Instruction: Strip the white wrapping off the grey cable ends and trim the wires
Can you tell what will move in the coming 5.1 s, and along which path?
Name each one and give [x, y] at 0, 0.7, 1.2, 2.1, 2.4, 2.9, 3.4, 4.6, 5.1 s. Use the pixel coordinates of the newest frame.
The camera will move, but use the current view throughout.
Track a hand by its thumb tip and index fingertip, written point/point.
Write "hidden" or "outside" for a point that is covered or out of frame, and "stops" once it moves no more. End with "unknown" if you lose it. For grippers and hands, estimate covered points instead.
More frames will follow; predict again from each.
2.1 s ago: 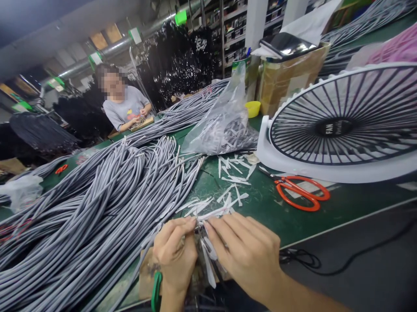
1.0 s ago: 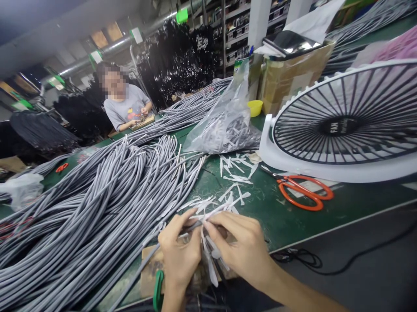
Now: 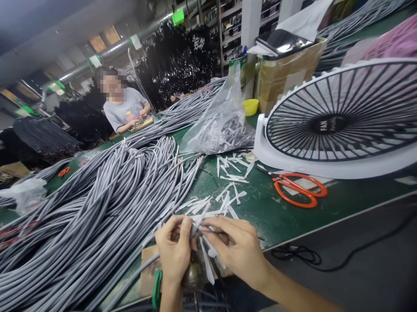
left hand: [188, 216]/[193, 226] [176, 212]/[181, 223] [197, 212]/[198, 221] [209, 242]/[207, 244] [209, 243]/[210, 242] [201, 231]/[203, 231] [204, 243]/[210, 246] [201, 246]/[222, 261] [199, 237]/[206, 230]
right hand: [205, 223]/[200, 230] [227, 214]/[225, 223] [191, 238]/[202, 245] [219, 216]/[220, 231] [221, 214]/[221, 227] [222, 211]/[224, 226] [222, 212]/[226, 229] [207, 239]/[199, 233] [200, 224]/[204, 230]

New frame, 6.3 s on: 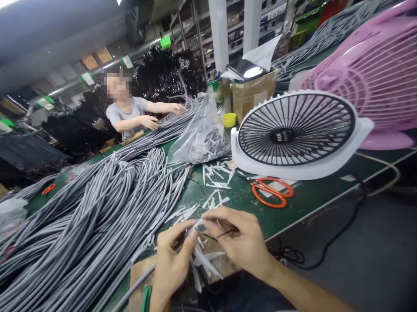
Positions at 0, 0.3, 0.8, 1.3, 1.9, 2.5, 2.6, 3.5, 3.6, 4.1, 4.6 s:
grey multi-core cable: [143, 277] [145, 271] [146, 263] [141, 265] [140, 267] [142, 267] [142, 266] [146, 262] [146, 263] [141, 272] [140, 274]
left hand: [194, 229]/[200, 225] [196, 228]/[202, 227] [194, 227]/[203, 228] [185, 228]/[192, 224] [186, 231]/[192, 226] [194, 232]/[200, 239] [195, 234]/[202, 238] [198, 240]/[207, 238] [196, 238]/[204, 237] [189, 234]/[196, 241] [191, 236]/[196, 238]
right hand: [206, 220]/[202, 222] [201, 222]/[207, 228] [203, 221]/[219, 239] [193, 218]/[213, 235] [193, 216]/[206, 241] [199, 219]/[206, 235] [201, 219]/[210, 234] [202, 222]/[220, 238] [197, 219]/[217, 236] [199, 238]/[200, 254] [202, 229]/[195, 235]

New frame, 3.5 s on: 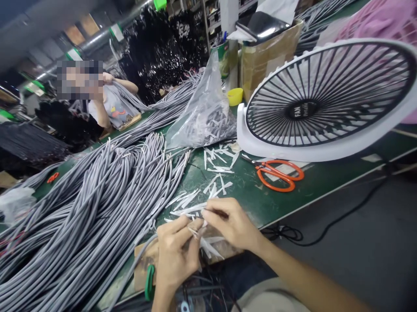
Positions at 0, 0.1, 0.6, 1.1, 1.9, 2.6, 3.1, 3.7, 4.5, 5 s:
grey multi-core cable: [143, 251] [143, 253] [138, 261] [137, 263] [138, 260] [139, 258] stops
left hand: [198, 227]/[207, 224] [196, 226]/[204, 224] [188, 222]/[195, 228] [191, 224]/[196, 225] [192, 223]/[199, 235] [194, 224]/[200, 232] [193, 222]/[197, 234] [192, 219]/[199, 215] [184, 219]/[191, 231] [190, 227]/[199, 229]
right hand: [202, 210]/[221, 225] [197, 207]/[218, 224] [199, 227]/[200, 242] [201, 218]/[194, 223] [199, 217]/[195, 217] [196, 212]/[206, 221] [201, 210]/[212, 227] [196, 210]/[202, 216] [185, 213]/[186, 216] [191, 221]/[204, 222]

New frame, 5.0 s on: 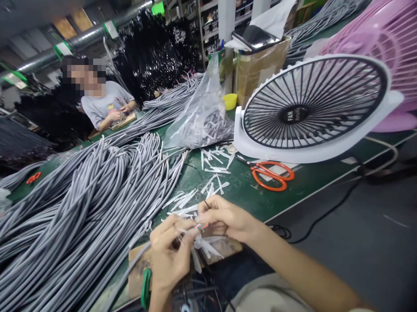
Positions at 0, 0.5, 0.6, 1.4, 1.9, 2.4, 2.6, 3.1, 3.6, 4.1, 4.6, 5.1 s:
grey multi-core cable: [139, 257] [137, 264] [137, 264] [137, 267] [133, 271] [144, 263] [143, 267] [127, 285] [121, 292] [124, 286] [124, 285] [127, 283]
orange-handled scissors: [266, 172] [266, 172] [266, 172] [266, 172] [266, 172] [266, 172] [266, 172] [246, 200] [217, 243] [210, 240] [208, 244] [212, 245]
left hand: [192, 226]/[201, 227] [179, 212]/[182, 211] [180, 212]/[184, 211] [182, 214]/[189, 211] [174, 223]/[183, 216] [174, 217]/[175, 208] [176, 216]/[178, 203] [171, 227]/[182, 231] [168, 234]/[184, 254] [170, 235]/[186, 257] [170, 236]/[185, 256] [178, 240]/[191, 260]
right hand: [194, 218]/[206, 220] [201, 219]/[199, 233] [200, 221]/[198, 234] [199, 222]/[197, 235] [200, 186]/[210, 201] [223, 199]/[230, 211] [226, 193]/[223, 197] unknown

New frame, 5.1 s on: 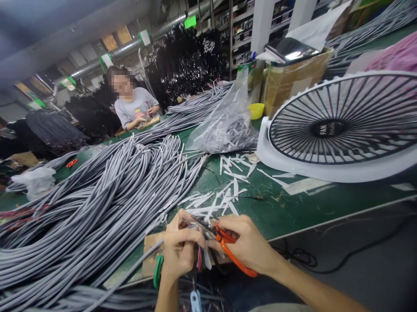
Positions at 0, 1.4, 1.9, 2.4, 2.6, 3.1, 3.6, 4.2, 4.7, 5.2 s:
grey multi-core cable: [149, 253] [155, 245] [153, 249] [152, 251] [150, 252] [149, 253] [152, 248] [150, 248] [150, 249] [150, 253]
orange-handled scissors: [226, 241] [227, 218] [229, 225] [229, 228] [227, 228] [231, 227] [230, 233] [230, 233] [233, 231] [239, 234]
left hand: [194, 229]/[205, 250] [202, 220]/[205, 224] [190, 214]/[192, 216] [195, 224]/[193, 232] [187, 216]/[189, 224] [190, 221]/[192, 228] [196, 222]/[184, 236] [187, 216]/[181, 240] [193, 229]/[193, 235] [191, 211]/[190, 228]
right hand: [203, 237]/[232, 243] [204, 214]/[218, 217] [205, 217]/[221, 222] [204, 220]/[222, 228] [206, 220]/[220, 229] [212, 218]/[223, 226] [208, 227]/[225, 237] [208, 228]/[225, 238] [214, 222]/[227, 233] [216, 223]/[224, 232]

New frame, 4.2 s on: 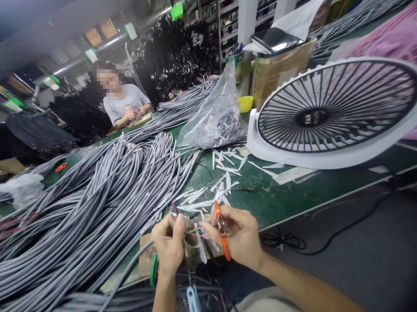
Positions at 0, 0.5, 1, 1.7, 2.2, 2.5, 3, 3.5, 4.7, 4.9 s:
grey multi-core cable: [143, 250] [143, 251] [142, 255] [135, 269] [146, 273] [150, 277] [151, 279] [143, 288] stops
orange-handled scissors: [222, 228] [225, 225] [230, 227] [216, 230] [237, 232] [243, 231] [243, 237] [233, 240] [226, 247] [227, 248]
left hand: [179, 214]/[175, 238] [185, 227]/[187, 232] [183, 209]/[184, 225] [176, 223]/[179, 228] [197, 238]/[203, 232] [201, 240]/[205, 238] [204, 230]/[203, 221] [195, 243]/[200, 244] [194, 252]/[206, 258] [190, 251]/[208, 257]
right hand: [201, 225]/[217, 233] [206, 217]/[219, 227] [208, 218]/[216, 227] [202, 228]/[212, 233] [211, 230]/[227, 230] [217, 226]/[234, 230] [215, 231]/[233, 237] [203, 236]/[220, 236] [213, 236]/[218, 247] [220, 235]/[223, 248]

